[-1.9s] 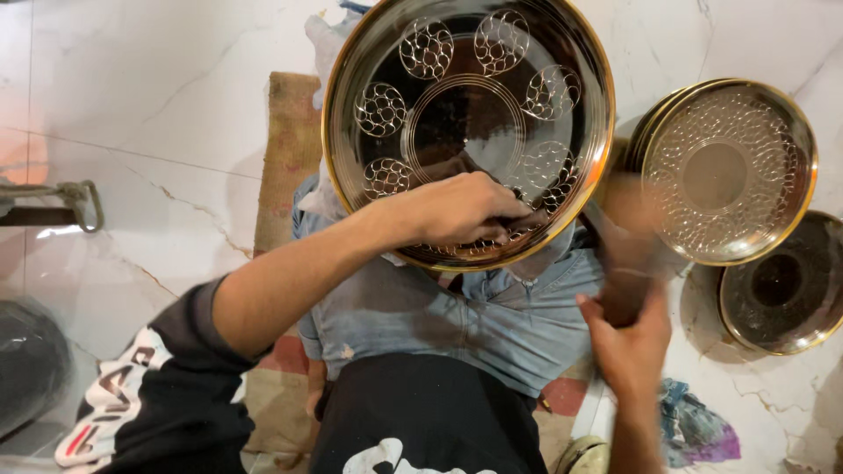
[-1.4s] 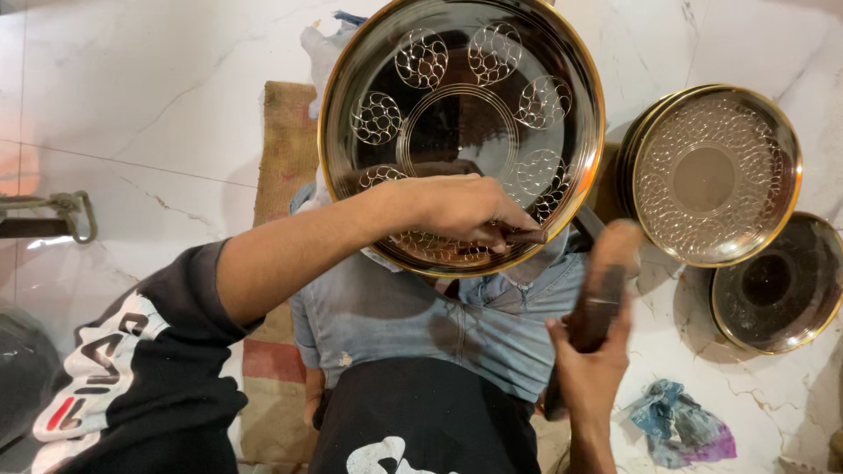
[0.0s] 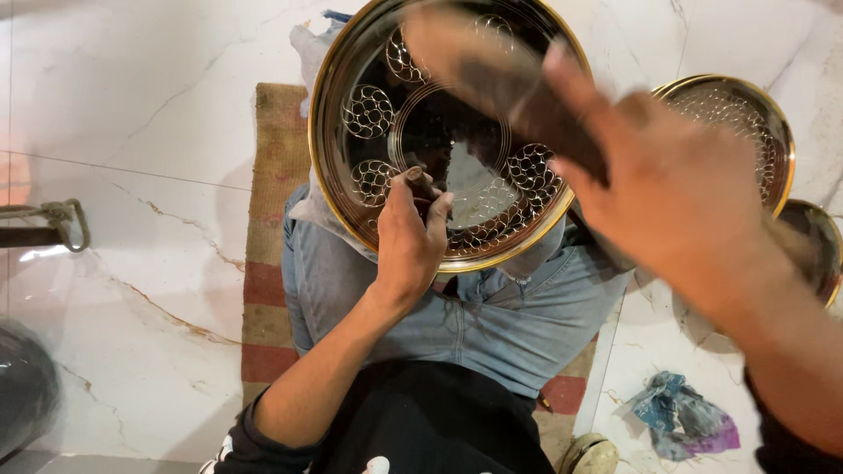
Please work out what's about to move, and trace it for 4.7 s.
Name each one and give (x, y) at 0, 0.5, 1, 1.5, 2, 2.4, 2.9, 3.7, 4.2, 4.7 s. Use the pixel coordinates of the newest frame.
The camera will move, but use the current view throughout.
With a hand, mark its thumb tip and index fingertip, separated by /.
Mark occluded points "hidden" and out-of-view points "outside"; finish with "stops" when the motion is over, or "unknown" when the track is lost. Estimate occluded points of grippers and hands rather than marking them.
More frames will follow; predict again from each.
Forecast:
flat wooden mallet stick: (580, 138) (564, 142) (617, 228) (586, 305) (606, 280) (612, 230) (594, 174) (557, 131) (627, 211) (599, 290)
small metal engraving punch: (421, 188) (437, 176) (492, 186) (517, 183) (516, 214) (488, 181) (423, 174) (426, 172) (481, 174) (512, 188)
left hand: (447, 197)/(428, 184) (455, 195)/(443, 170) (484, 204)/(509, 171) (502, 212)/(531, 179) (489, 223)/(531, 211) (472, 201)/(502, 168) (451, 184)/(431, 164) (447, 182)/(433, 168) (482, 195)/(491, 166) (497, 211)/(532, 178)
right hand: (545, 175)/(546, 67) (556, 163)/(517, 70) (597, 237)/(633, 170) (547, 311)/(608, 281) (559, 289)/(623, 255) (596, 243)/(627, 170) (589, 206)/(582, 119) (553, 156)/(479, 59) (607, 216)/(631, 155) (558, 300)/(616, 269)

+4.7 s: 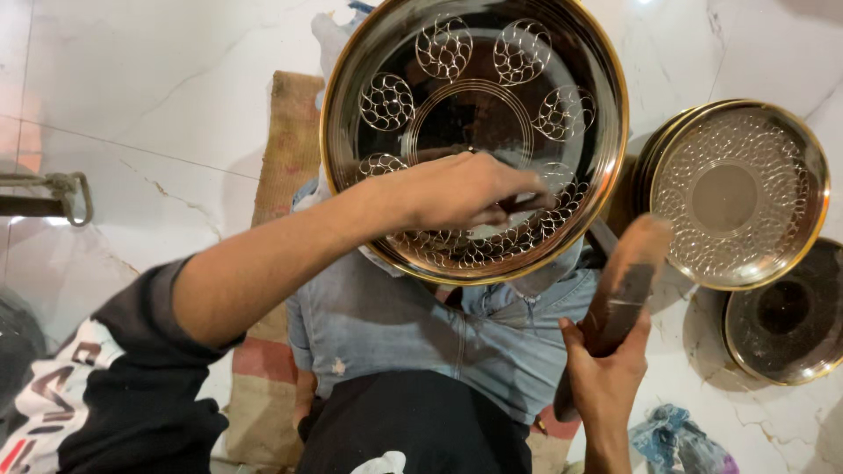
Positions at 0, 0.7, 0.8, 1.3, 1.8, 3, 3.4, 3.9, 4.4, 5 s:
flat wooden mallet stick: (610, 316) (650, 226) (644, 198) (630, 207) (619, 111) (681, 188) (612, 310) (635, 288) (678, 173) (625, 155)
small metal engraving punch: (528, 203) (510, 183) (498, 179) (473, 174) (428, 177) (514, 183) (542, 184) (541, 210) (497, 169) (472, 167)
left hand: (510, 225)/(550, 194) (498, 205)/(524, 176) (494, 204)/(508, 164) (468, 191)/(476, 153) (457, 185)/(432, 164) (502, 202)/(532, 167) (515, 203)/(553, 182) (507, 216)/(562, 208) (489, 192)/(509, 158) (479, 192)/(474, 160)
right hand: (565, 323)/(629, 296) (610, 264)/(648, 196) (623, 231)/(673, 151) (628, 219)/(608, 125) (560, 150)/(602, 10) (627, 230)/(701, 158) (564, 319)/(630, 291) (595, 289)/(678, 269) (625, 237)/(673, 154) (604, 188)/(609, 70)

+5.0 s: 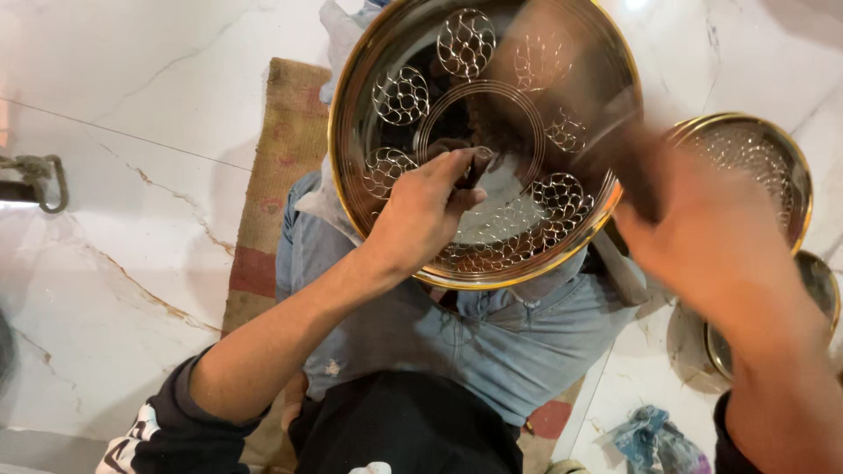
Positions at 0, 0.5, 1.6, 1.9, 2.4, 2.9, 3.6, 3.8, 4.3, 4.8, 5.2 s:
flat wooden mallet stick: (632, 165) (617, 199) (666, 278) (659, 236) (619, 153) (644, 106) (642, 227) (689, 257) (676, 226) (634, 269) (671, 267)
small metal engraving punch: (474, 169) (435, 169) (524, 189) (519, 184) (463, 158) (435, 163) (501, 163) (517, 178) (358, 92) (317, 170) (330, 200)
left hand: (480, 194)/(477, 161) (462, 184)/(440, 157) (504, 213)/(546, 181) (489, 196)/(533, 176) (473, 182)/(469, 144) (458, 176)/(435, 148) (499, 186)/(518, 143) (492, 196)/(536, 168) (396, 103)/(375, 69) (335, 168)/(336, 161) (353, 195)/(344, 198)
right hand: (608, 196)/(623, 79) (614, 224)/(610, 134) (608, 280)/(710, 250) (598, 264)/(664, 202) (621, 195)/(606, 89) (604, 141)/(657, 12) (607, 256)/(669, 179) (619, 262)/(711, 229) (622, 257)/(710, 204) (609, 293)/(649, 265) (633, 259)/(683, 256)

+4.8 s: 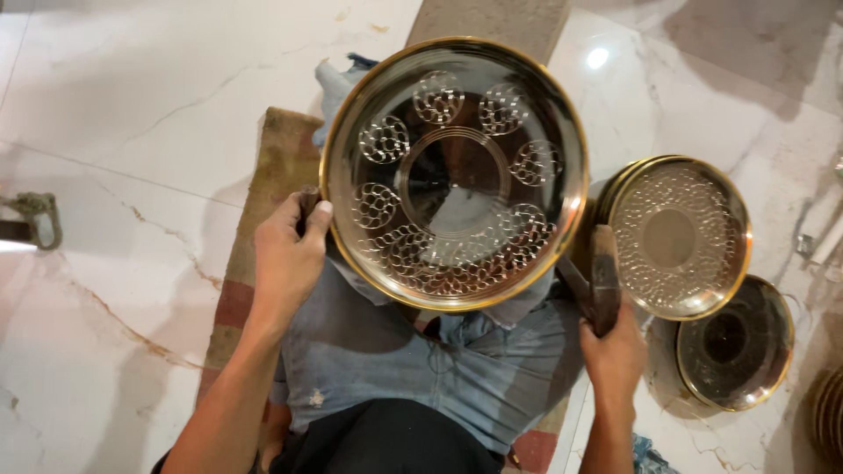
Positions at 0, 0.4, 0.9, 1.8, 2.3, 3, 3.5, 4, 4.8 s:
flat wooden mallet stick: (603, 296) (636, 293) (628, 248) (632, 315) (571, 343) (529, 307) (619, 309) (661, 247) (599, 215)
small metal engraving punch: (307, 207) (318, 234) (380, 293) (336, 284) (338, 195) (339, 202) (335, 197) (445, 217) (463, 222)
dark grey tapered rod: (576, 282) (576, 282) (614, 196) hidden hidden hidden hidden hidden hidden
left hand: (324, 204)/(324, 198) (339, 229)/(330, 233) (402, 283)/(401, 284) (362, 273)/(351, 274) (368, 204)/(349, 183) (364, 210)/(347, 189) (362, 208)/(341, 186) (463, 236)/(456, 192) (464, 244)/(470, 211)
right hand: (583, 320)/(617, 292) (602, 286)/(646, 282) (610, 210)/(660, 224) (579, 322)/(609, 309) (553, 357)/(545, 286) (536, 317)/(493, 250) (594, 319)/(556, 251) (595, 276)/(656, 234) (589, 256)/(602, 170)

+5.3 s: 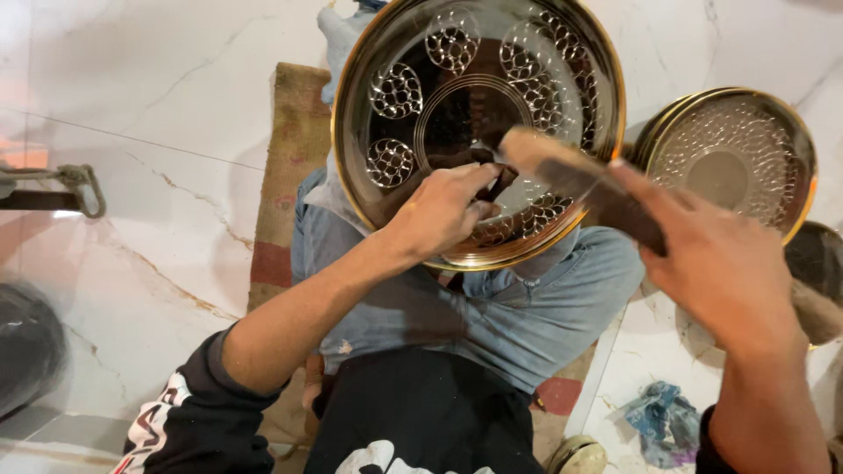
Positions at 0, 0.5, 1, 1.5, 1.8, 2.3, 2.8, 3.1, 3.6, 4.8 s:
flat wooden mallet stick: (645, 221) (644, 227) (618, 263) (601, 292) (590, 305) (578, 229) (627, 271) (650, 256) (634, 252) (610, 143)
small metal engraving punch: (497, 184) (504, 198) (511, 213) (516, 226) (515, 232) (408, 140) (509, 145) (545, 153) (556, 179) (465, 155)
left hand: (488, 203)/(504, 168) (490, 218)/(519, 189) (496, 233)/(514, 207) (498, 247)/(518, 227) (491, 253)/(520, 240) (434, 149)/(422, 115) (522, 166)/(536, 126) (526, 171)/(572, 135) (536, 195)/(576, 181) (480, 170)/(469, 144)
right hand: (626, 238)/(641, 160) (606, 263)/(629, 200) (588, 284)/(638, 228) (562, 311)/(607, 257) (551, 316)/(603, 280) (535, 243)/(604, 198) (576, 279)/(614, 266) (609, 277)/(683, 230) (607, 268)/(669, 222) (642, 211)/(586, 104)

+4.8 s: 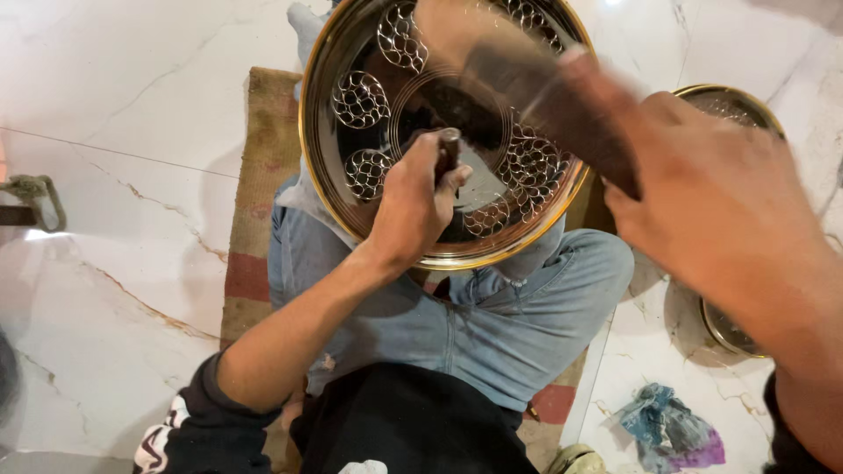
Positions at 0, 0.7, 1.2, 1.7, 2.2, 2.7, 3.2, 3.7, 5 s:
flat wooden mallet stick: (593, 132) (735, 153) (634, 277) (625, 296) (634, 173) (596, 161) (740, 156) (599, 262) (588, 165)
small metal engraving punch: (447, 154) (524, 157) (540, 203) (538, 205) (478, 158) (442, 166) (508, 163) (533, 203) (442, 176)
left hand: (462, 169)/(450, 143) (504, 178)/(540, 143) (524, 218)/(573, 207) (509, 207)/(559, 204) (479, 174)/(489, 141) (462, 178)/(445, 159) (505, 192)/(520, 146) (507, 215)/(540, 202) (460, 188)/(445, 171)
right hand: (628, 200)/(566, 93) (661, 211)/(768, 143) (575, 298)/(629, 258) (566, 299)/(628, 273) (639, 198)/(632, 120) (618, 194)/(529, 93) (652, 189)/(756, 125) (579, 286)/(627, 236) (605, 178)/(542, 102)

